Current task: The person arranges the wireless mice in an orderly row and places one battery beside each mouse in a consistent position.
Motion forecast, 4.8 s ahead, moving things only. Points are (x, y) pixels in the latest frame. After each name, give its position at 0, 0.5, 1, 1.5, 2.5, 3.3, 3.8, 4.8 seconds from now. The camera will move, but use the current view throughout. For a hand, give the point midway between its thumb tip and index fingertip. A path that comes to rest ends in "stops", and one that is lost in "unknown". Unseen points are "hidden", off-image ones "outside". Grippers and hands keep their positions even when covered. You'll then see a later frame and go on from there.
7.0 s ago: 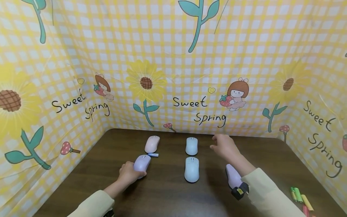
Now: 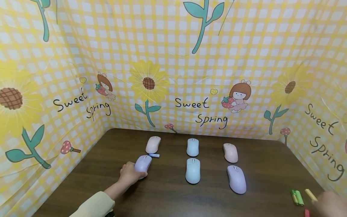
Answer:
yellow battery: hidden hidden hidden (283, 166) (251, 154) (223, 148) (218, 147) (202, 150)

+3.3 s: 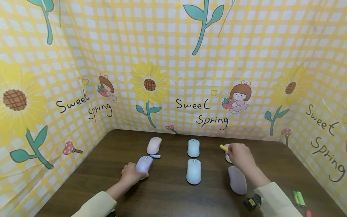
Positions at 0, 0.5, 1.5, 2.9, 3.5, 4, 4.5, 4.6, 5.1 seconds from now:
yellow battery: (224, 148) (218, 148) (202, 151) (199, 157) stops
right hand: (221, 152) (215, 151) (200, 153) (195, 158) stops

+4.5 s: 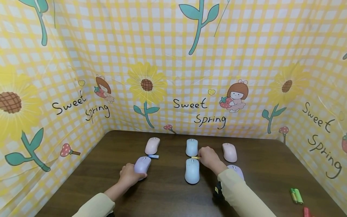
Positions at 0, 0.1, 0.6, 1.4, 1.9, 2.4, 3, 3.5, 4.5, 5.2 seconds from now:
right hand: (193, 158) (193, 158) (193, 158) (193, 159) (195, 156) (206, 147) (222, 149) (234, 153) (258, 162) (275, 169)

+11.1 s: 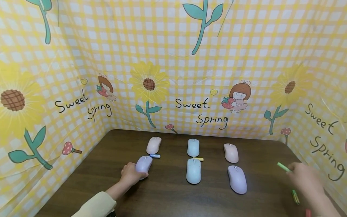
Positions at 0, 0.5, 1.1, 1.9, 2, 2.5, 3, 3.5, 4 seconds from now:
light green battery: (284, 167) (273, 162) (258, 158) (244, 161) (243, 161) (240, 163) (237, 164) stops
right hand: (280, 172) (269, 164) (254, 160) (241, 162) (240, 162) (237, 164) (234, 165) stops

